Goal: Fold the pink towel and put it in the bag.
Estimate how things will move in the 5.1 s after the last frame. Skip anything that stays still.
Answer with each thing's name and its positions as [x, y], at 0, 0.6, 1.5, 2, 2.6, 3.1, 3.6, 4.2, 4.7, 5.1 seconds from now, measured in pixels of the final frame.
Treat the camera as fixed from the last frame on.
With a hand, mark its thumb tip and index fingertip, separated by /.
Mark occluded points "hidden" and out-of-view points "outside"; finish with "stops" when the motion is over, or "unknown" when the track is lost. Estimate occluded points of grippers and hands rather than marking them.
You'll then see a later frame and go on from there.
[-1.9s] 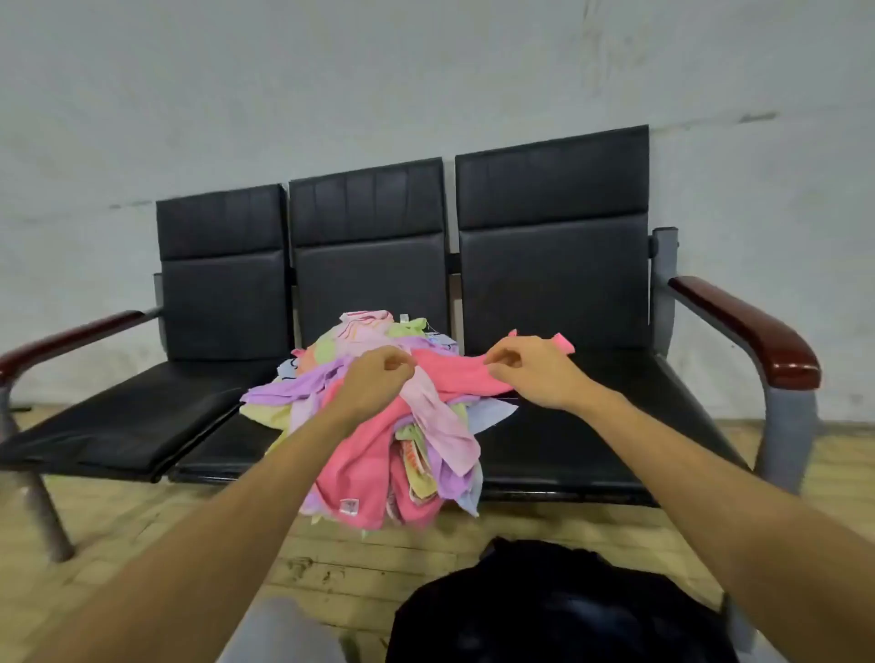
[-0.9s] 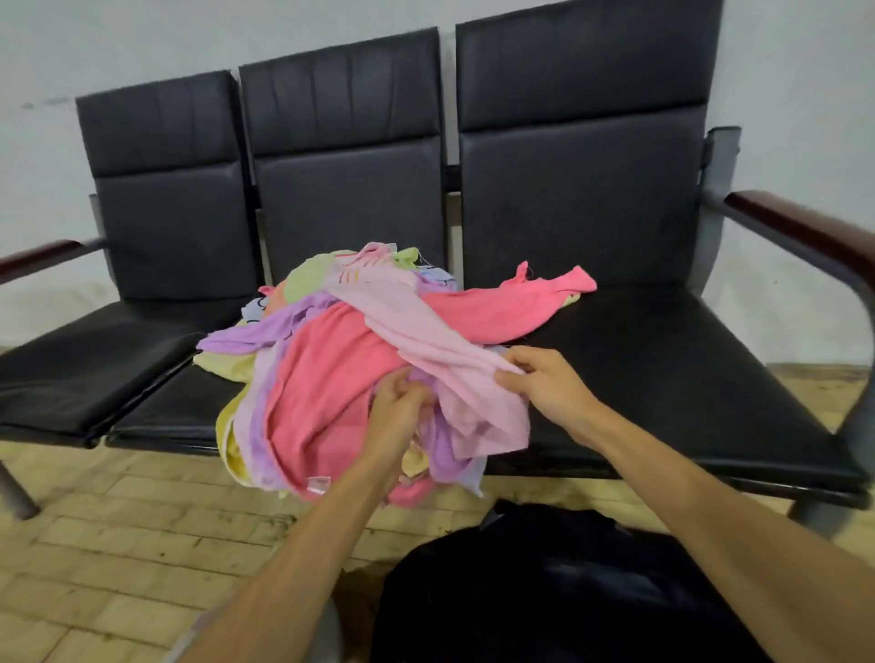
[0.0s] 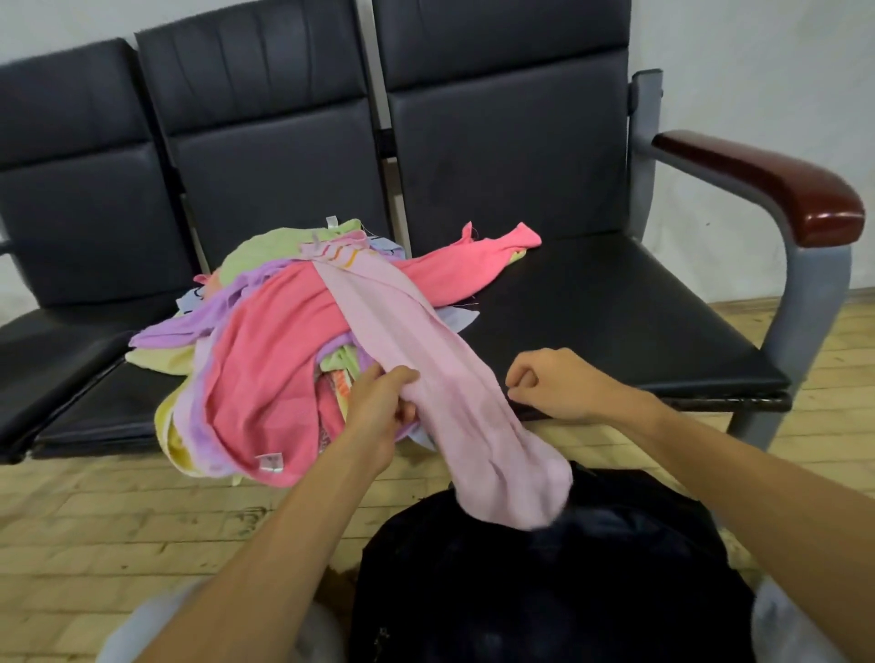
light pink striped towel: [437, 376] [427, 379] [532, 453] [512, 445] [502, 406] [524, 434] [537, 445] [514, 426] [544, 488] [529, 408]
left hand: [414, 379]/[408, 373] [400, 365]/[401, 379] [431, 417]/[441, 415] [440, 422]/[443, 429] [350, 335]/[366, 345] [352, 341]/[373, 349] [358, 348]/[361, 334] [360, 338]/[355, 344] [366, 325]/[368, 325] [340, 316]/[352, 318]
right hand: [511, 392]/[508, 393] [489, 364]/[487, 375] [604, 391]/[598, 393] [576, 387]/[578, 400] [663, 280]/[649, 283] [702, 276]/[688, 278] [675, 295]/[672, 291] [663, 294]/[660, 301] [676, 289]/[654, 300] [717, 259]/[714, 266]

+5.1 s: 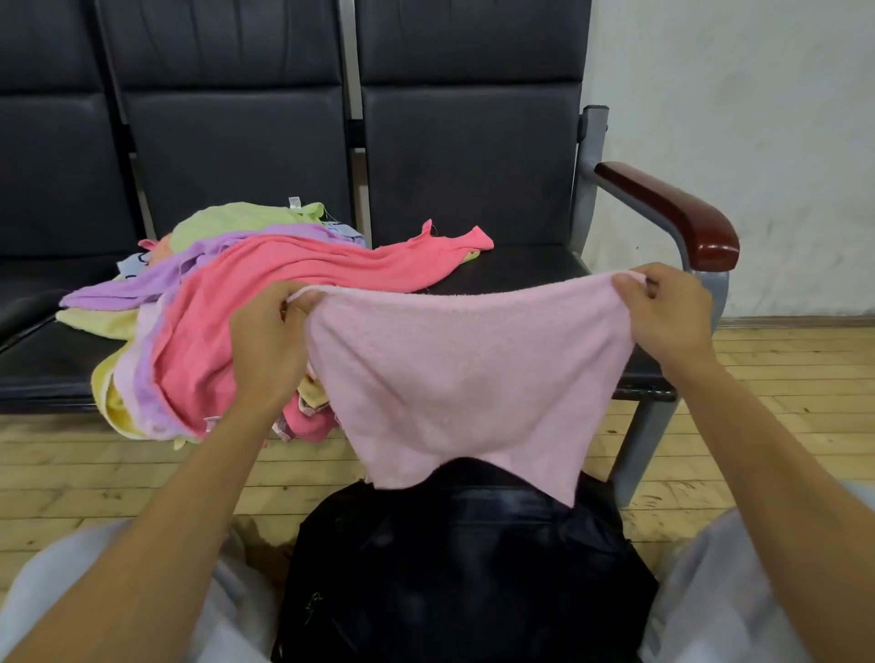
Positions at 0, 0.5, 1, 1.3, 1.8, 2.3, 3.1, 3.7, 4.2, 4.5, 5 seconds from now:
light pink striped towel: [468, 380] [463, 406] [461, 394] [493, 377] [512, 340] [505, 296] [507, 312] [503, 321] [518, 348] [520, 346] [570, 358]
left hand: [305, 285]/[316, 288] [315, 295]/[322, 296] [314, 299]/[318, 293] [349, 264]/[352, 277] [393, 228]/[399, 234] [407, 235]/[411, 240] [411, 292]/[406, 297] [420, 327]/[396, 323] [420, 324]/[418, 329] [440, 276]/[439, 285] [601, 301]/[604, 327]
right hand: [625, 268]/[624, 274] [615, 280]/[620, 290] [612, 301]/[625, 296] [642, 254]/[648, 255] [624, 220]/[617, 221] [623, 233]/[610, 236] [618, 295]/[615, 298] [596, 332]/[608, 330] [612, 372]/[614, 372] [602, 345]/[606, 356] [608, 344]/[602, 356]

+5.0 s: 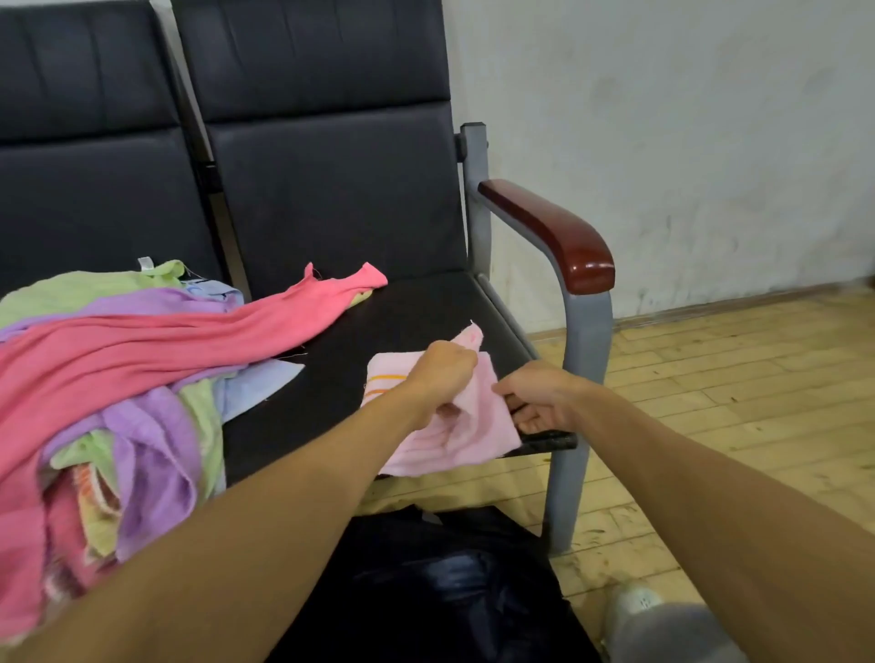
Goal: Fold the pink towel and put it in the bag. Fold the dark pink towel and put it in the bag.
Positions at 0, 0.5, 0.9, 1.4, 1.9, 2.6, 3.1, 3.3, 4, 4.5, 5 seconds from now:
light pink striped towel: [451, 417] [437, 412] [396, 424] [290, 522] [305, 478] [329, 539] [368, 653] [361, 659] [348, 618] [315, 643] [315, 643]
left hand: [471, 348]/[480, 378] [404, 399]/[360, 400] [358, 422]/[355, 424] [220, 495]/[244, 480] [223, 494]/[246, 456] [266, 566]/[274, 521] outside/[315, 662] [322, 662]/[313, 651] [297, 633]/[294, 631] [269, 583]/[283, 585] [47, 481]/[69, 465]
right hand: [496, 391]/[491, 405] [478, 381]/[490, 394] [437, 390]/[435, 397] [339, 466]/[327, 475] [371, 463]/[353, 428] [383, 523]/[383, 500] [400, 627]/[405, 620] [397, 659]/[401, 642] [393, 618]/[393, 619] [356, 551]/[344, 562] [212, 456]/[197, 459]

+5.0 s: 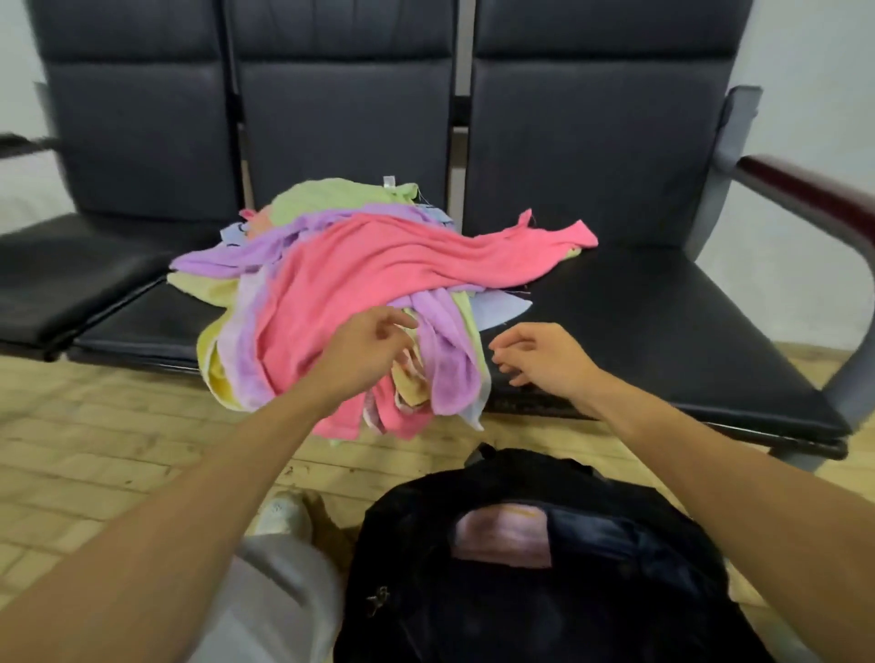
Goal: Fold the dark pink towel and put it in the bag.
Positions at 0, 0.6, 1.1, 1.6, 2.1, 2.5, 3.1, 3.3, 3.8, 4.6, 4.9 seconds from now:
dark pink towel: [372, 271] [372, 271] [485, 332] [597, 372] [593, 415] [604, 410] [624, 429] [596, 427] stops
left hand: [404, 335]/[420, 328] [352, 307]/[344, 311] [526, 348]/[522, 353] [557, 383]/[561, 367] [578, 394]/[541, 373] [589, 404]/[584, 402] [592, 399]/[583, 391] [544, 402]/[563, 408] [540, 398]/[526, 408] [516, 342]/[519, 351] [453, 326]/[448, 308]
right hand: [498, 355]/[492, 354] [455, 339]/[445, 335] [518, 319]/[515, 314] [641, 364]/[624, 362] [636, 448]/[632, 445] [641, 441]/[640, 450] [675, 412]/[670, 436] [679, 414]/[674, 428] [709, 380]/[707, 387] [735, 418]/[688, 382] [812, 337]/[788, 312]

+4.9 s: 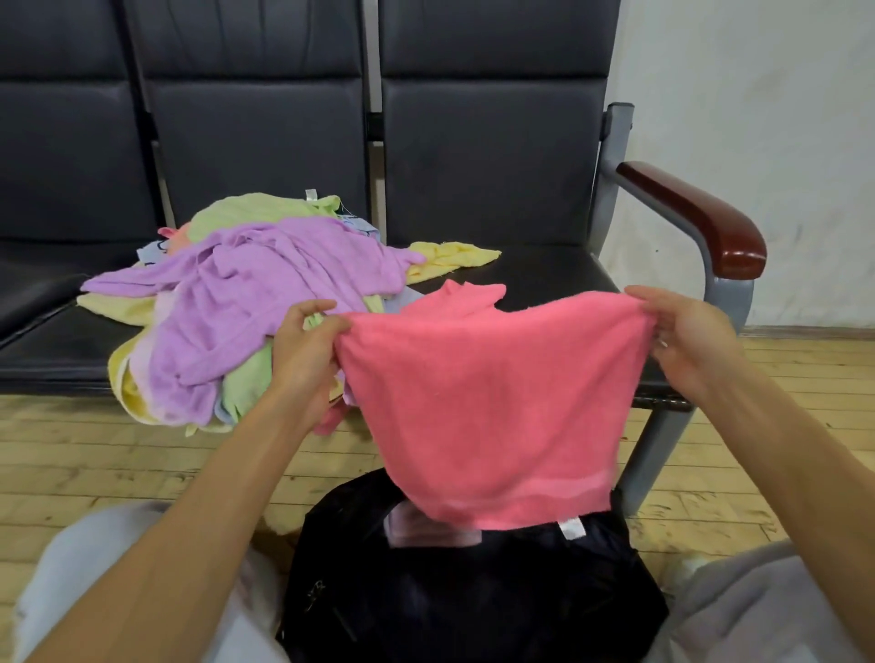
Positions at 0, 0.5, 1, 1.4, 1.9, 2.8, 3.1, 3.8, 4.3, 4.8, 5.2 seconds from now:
dark pink towel: [492, 403] [497, 398] [492, 418] [475, 410] [521, 469] [493, 402] [490, 421] [477, 403] [477, 414] stops
left hand: [347, 324]/[342, 309] [345, 322]/[359, 313] [345, 330]/[351, 342] [363, 309]/[365, 324] [369, 301]/[381, 311] [345, 297]/[352, 296] [345, 298]/[346, 298] [343, 308]/[341, 287] [334, 299]/[339, 295] [335, 292]/[338, 294] [329, 290]/[334, 291]
right hand: [640, 312]/[624, 293] [632, 312]/[635, 289] [632, 324]/[635, 317] [594, 329]/[583, 331] [605, 316]/[589, 316] [661, 290]/[648, 291] [647, 296]/[635, 291] [626, 309]/[636, 293] [629, 317]/[643, 315] [627, 316]/[638, 315] [636, 313]/[634, 314]

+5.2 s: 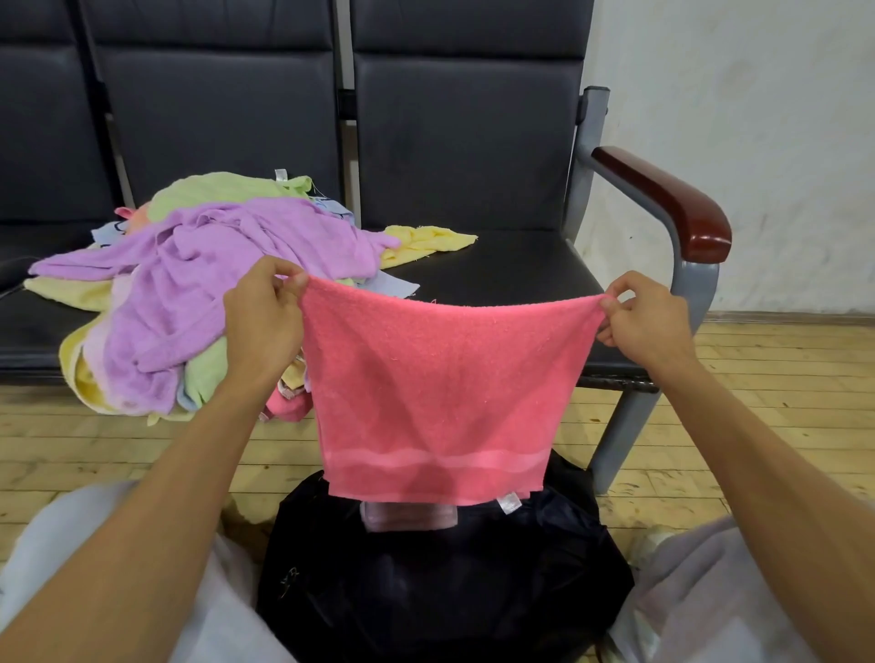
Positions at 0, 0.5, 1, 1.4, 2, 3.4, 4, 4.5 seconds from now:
dark pink towel: [444, 394] [440, 383] [443, 386] [480, 352] [509, 321] [509, 321] [507, 327] [505, 332]
left hand: [295, 270]/[300, 272] [288, 266]/[292, 267] [291, 269]/[292, 266] [331, 226]/[335, 232] [396, 181]/[402, 187] [400, 284]/[413, 283] [390, 325]/[387, 334] [403, 327]/[405, 321]
right hand: [606, 295]/[604, 297] [604, 280]/[599, 284] [607, 282]/[611, 269] [661, 249]/[662, 241] [633, 205]/[614, 202] [637, 279]/[627, 280] [616, 329]/[622, 326] [596, 347]/[613, 345]

